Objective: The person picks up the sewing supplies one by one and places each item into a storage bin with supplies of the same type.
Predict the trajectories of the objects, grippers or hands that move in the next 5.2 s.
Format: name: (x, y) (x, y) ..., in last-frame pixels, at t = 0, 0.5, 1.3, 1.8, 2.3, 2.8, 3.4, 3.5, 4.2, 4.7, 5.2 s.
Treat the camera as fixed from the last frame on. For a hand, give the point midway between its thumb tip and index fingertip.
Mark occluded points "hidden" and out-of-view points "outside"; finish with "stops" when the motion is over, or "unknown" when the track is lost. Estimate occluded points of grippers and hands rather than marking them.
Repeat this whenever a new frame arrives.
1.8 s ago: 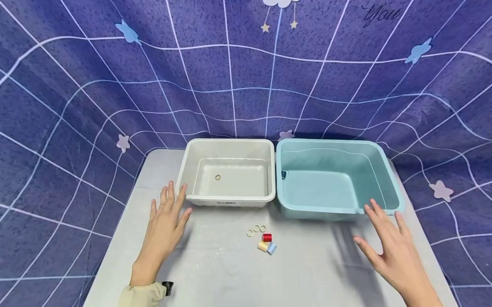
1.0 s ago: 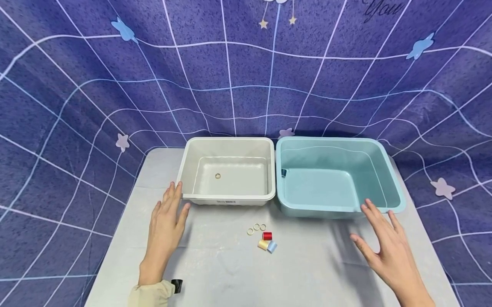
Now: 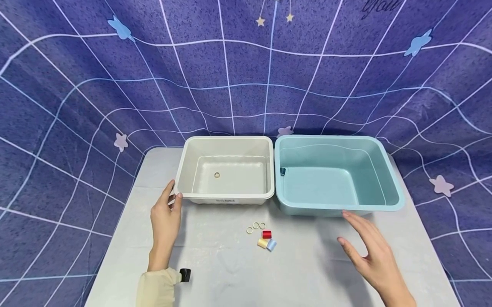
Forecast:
right hand: (337, 228) (319, 234) (295, 234) (287, 232) (277, 227) (267, 222) (260, 222) stops

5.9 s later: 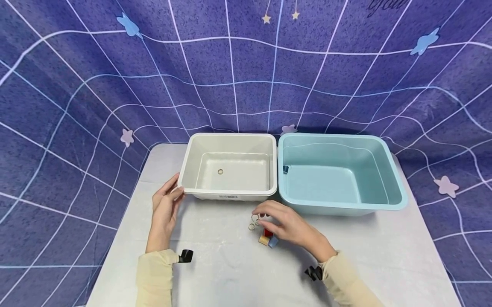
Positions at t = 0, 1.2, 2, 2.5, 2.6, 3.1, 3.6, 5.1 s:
small gold ring: (255, 217) (239, 178) (217, 157) (213, 150) (214, 150) (214, 148) (216, 148) (222, 164)
right hand: (251, 219) (235, 180) (213, 158) (208, 150) (210, 150) (210, 148) (212, 149) (219, 163)

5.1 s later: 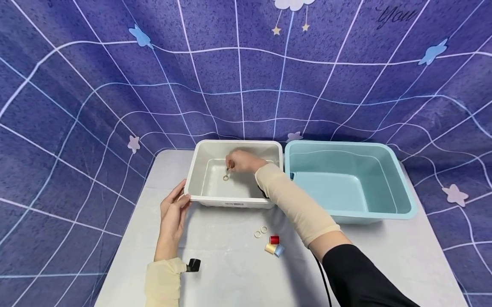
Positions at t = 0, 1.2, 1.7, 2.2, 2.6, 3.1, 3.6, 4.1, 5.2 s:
right hand: (225, 170) (226, 174) (226, 174) (226, 174) (224, 170) (221, 163) (218, 160) (215, 163) (224, 183)

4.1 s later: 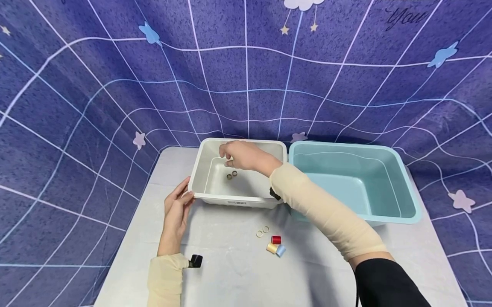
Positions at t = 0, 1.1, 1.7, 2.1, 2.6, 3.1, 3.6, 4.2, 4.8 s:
right hand: (219, 162) (228, 181) (239, 197) (245, 210) (251, 224) (255, 230) (254, 232) stops

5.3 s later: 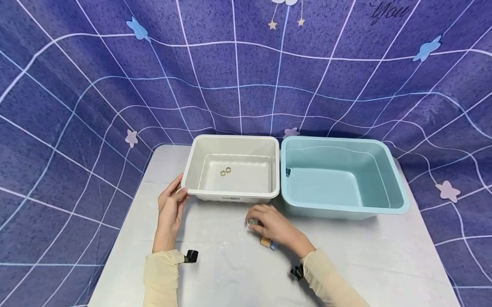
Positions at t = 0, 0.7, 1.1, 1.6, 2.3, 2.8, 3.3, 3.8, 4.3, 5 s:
small gold ring: (251, 223) (240, 215) (235, 200) (219, 165) (215, 146) (219, 153) (229, 158) (232, 167) (233, 169) (233, 170)
right hand: (242, 224) (231, 216) (225, 200) (211, 167) (206, 148) (212, 154) (222, 160) (228, 167) (229, 170) (228, 172)

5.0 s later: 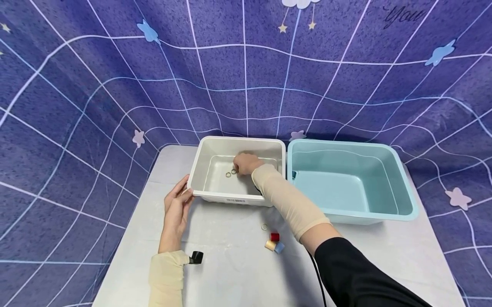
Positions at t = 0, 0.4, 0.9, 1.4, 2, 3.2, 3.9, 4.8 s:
right hand: (233, 174) (234, 171) (232, 163) (230, 157) (228, 156) (235, 171) (249, 195) (258, 216)

